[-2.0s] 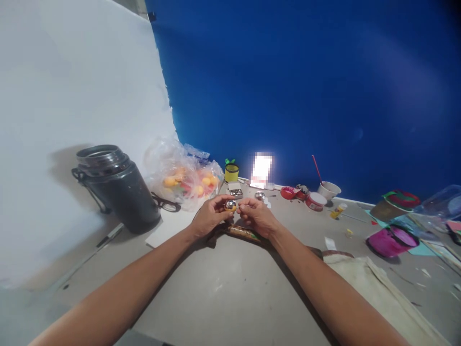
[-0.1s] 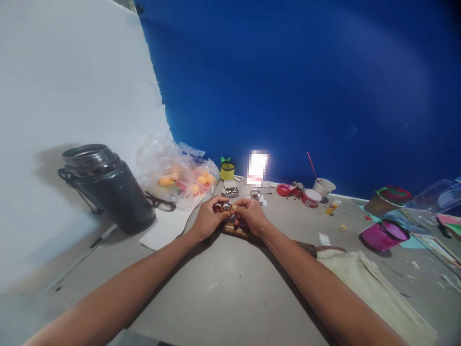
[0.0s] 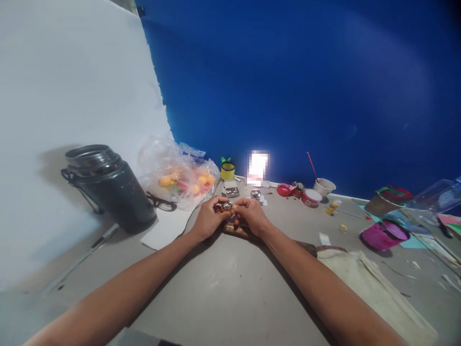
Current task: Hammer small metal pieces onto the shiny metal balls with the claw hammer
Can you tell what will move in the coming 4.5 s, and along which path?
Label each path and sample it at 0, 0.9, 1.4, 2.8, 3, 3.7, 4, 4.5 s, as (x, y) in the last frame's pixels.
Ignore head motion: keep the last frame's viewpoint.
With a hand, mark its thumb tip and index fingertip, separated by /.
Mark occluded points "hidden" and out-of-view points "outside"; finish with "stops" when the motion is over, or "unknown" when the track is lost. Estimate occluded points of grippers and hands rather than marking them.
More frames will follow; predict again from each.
claw hammer with wooden handle: (254, 236) (255, 234) (263, 207) (254, 232) (256, 232) (252, 231) stops
shiny metal and yellow ball: (226, 208) (212, 194) (214, 200) (213, 195) stops
left hand: (233, 212)/(230, 203) (218, 202)/(216, 189) (222, 205)/(223, 196) (218, 200)/(218, 187) (219, 201)/(216, 188) stops
right hand: (230, 208)/(233, 209) (233, 239)/(235, 229) (242, 198)/(246, 203) (233, 230)/(235, 229) (232, 230)/(235, 228) (234, 204)/(235, 205) (230, 190)/(229, 187) (230, 189)/(228, 186)

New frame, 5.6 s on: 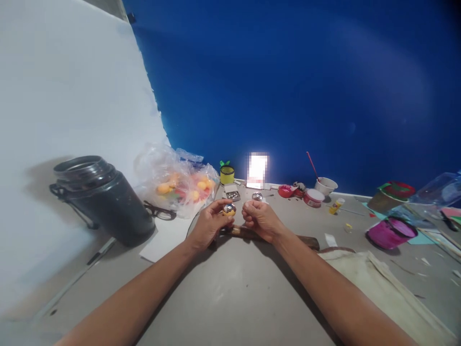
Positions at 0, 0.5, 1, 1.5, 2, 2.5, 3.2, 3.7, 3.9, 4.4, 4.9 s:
claw hammer with wooden handle: (258, 236) (258, 236) (258, 236) (258, 236) (258, 236) (268, 223) (269, 210) (273, 211) (273, 228) (261, 243) (255, 240)
shiny metal and yellow ball: (229, 210) (230, 212) (231, 213) (231, 214) (230, 211) (212, 201) (222, 210) (215, 203) (209, 197) (213, 199) (214, 200)
left hand: (235, 217)/(231, 203) (236, 220)/(232, 206) (238, 221)/(233, 208) (238, 222)/(233, 209) (236, 216)/(232, 204) (220, 204)/(216, 196) (227, 209)/(226, 204) (222, 207)/(218, 198) (217, 202)/(211, 192) (220, 201)/(216, 193) (219, 204)/(215, 194)
right hand: (242, 204)/(247, 212) (237, 213)/(240, 214) (237, 214)/(240, 215) (236, 216)/(240, 216) (235, 218)/(241, 219) (248, 225)/(248, 222) (252, 202)/(250, 199) (252, 207)/(252, 199) (248, 221)/(248, 217) (234, 231)/(239, 230) (231, 196)/(229, 195)

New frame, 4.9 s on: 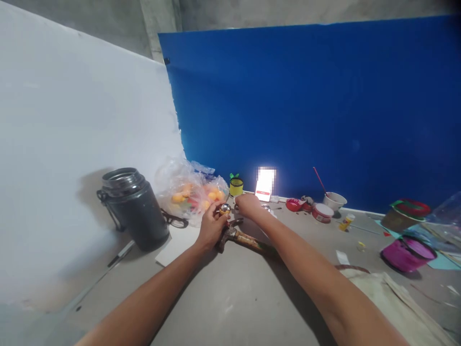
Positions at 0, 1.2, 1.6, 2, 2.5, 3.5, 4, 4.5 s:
shiny metal and yellow ball: (225, 210) (225, 219) (228, 221) (232, 219) (232, 221) stops
left hand: (230, 213)/(226, 204) (237, 218)/(237, 218) (239, 223)/(237, 222) (239, 226)/(239, 212) (241, 229)/(241, 213) (242, 229)/(242, 216) (243, 230)/(245, 224) (245, 232)/(245, 220)
right hand: (240, 206)/(238, 205) (234, 214)/(238, 214) (237, 221)/(240, 221) (241, 220)/(243, 218) (240, 221)/(241, 222) (237, 224)/(241, 225) (236, 227)/(243, 222) (236, 228)/(243, 223)

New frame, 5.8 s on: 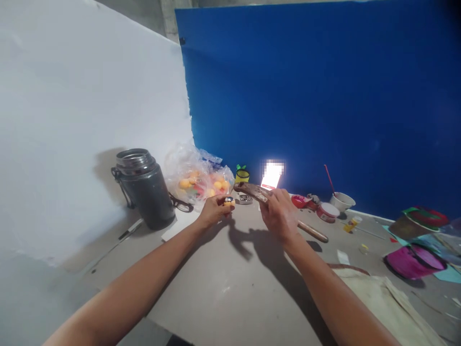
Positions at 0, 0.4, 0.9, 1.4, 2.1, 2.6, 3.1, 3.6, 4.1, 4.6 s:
claw hammer with wooden handle: (278, 209) (279, 222) (267, 242) (268, 241) (283, 243) (270, 235) stops
shiny metal and yellow ball: (229, 203) (223, 195) (226, 193) (236, 198) (264, 216) (272, 220) (257, 216) (254, 217) (256, 221) (247, 213)
left hand: (234, 209)/(234, 203) (229, 203)/(227, 191) (231, 199)/(228, 187) (239, 204)/(242, 191) (268, 223)/(271, 211) (273, 217)/(279, 219) (256, 208)/(264, 211) (261, 213)/(258, 216) (263, 218)/(259, 220) (252, 211)/(252, 211)
right hand: (261, 200)/(261, 206) (260, 214)/(257, 206) (243, 232)/(244, 231) (233, 230)/(239, 223) (238, 233)/(238, 225) unknown

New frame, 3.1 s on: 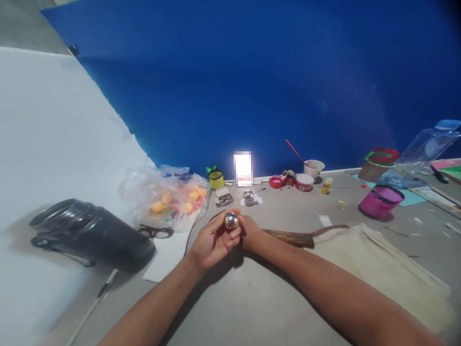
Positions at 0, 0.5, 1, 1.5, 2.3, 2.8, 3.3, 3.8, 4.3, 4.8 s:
shiny metal and yellow ball: (231, 221) (228, 224) (232, 226) (221, 221) (201, 207) (200, 208) (201, 208) (202, 208) (203, 208) (218, 215)
left hand: (227, 214)/(237, 214) (232, 218)/(233, 220) (237, 221)/(236, 223) (225, 218)/(226, 216) (196, 201)/(208, 202) (195, 201)/(207, 205) (195, 202)/(208, 205) (196, 201)/(208, 205) (199, 201)/(209, 204) (216, 209)/(222, 208)
right hand: (228, 236)/(225, 231) (225, 237)/(223, 225) (223, 242)/(223, 226) (224, 234)/(225, 226) (223, 201)/(222, 198) (220, 199)/(219, 196) (220, 200)/(218, 197) (221, 200)/(219, 195) (221, 198)/(218, 196) (224, 222)/(227, 218)

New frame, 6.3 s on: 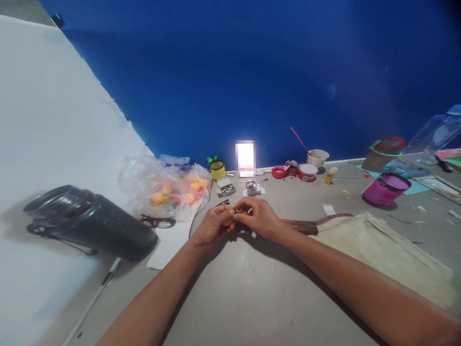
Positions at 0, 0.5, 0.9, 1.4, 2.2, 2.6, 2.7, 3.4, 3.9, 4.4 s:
claw hammer with wooden handle: (264, 225) (264, 225) (264, 225) (264, 225) (264, 225) (264, 225) (264, 225) (264, 225) (264, 225) (265, 214)
shiny metal and yellow ball: (229, 221) (224, 217) (230, 209) (231, 208) (233, 208) (233, 208) (233, 208) (232, 209) (231, 206) (201, 190)
left hand: (237, 212)/(234, 217) (227, 203)/(232, 209) (232, 206)/(232, 202) (239, 213)/(235, 199) (239, 211)/(237, 199) (240, 212)/(238, 201) (241, 213)/(238, 201) (242, 215)/(237, 201) (239, 209)/(234, 196) (210, 197)/(204, 186)
right hand: (235, 215)/(233, 215) (235, 210)/(239, 211) (238, 205)/(241, 207) (237, 207)/(241, 209) (239, 207)/(244, 208) (238, 210)/(243, 210) (238, 210)/(243, 210) (238, 211)/(241, 211) (238, 205)/(244, 208) (244, 215)/(247, 210)

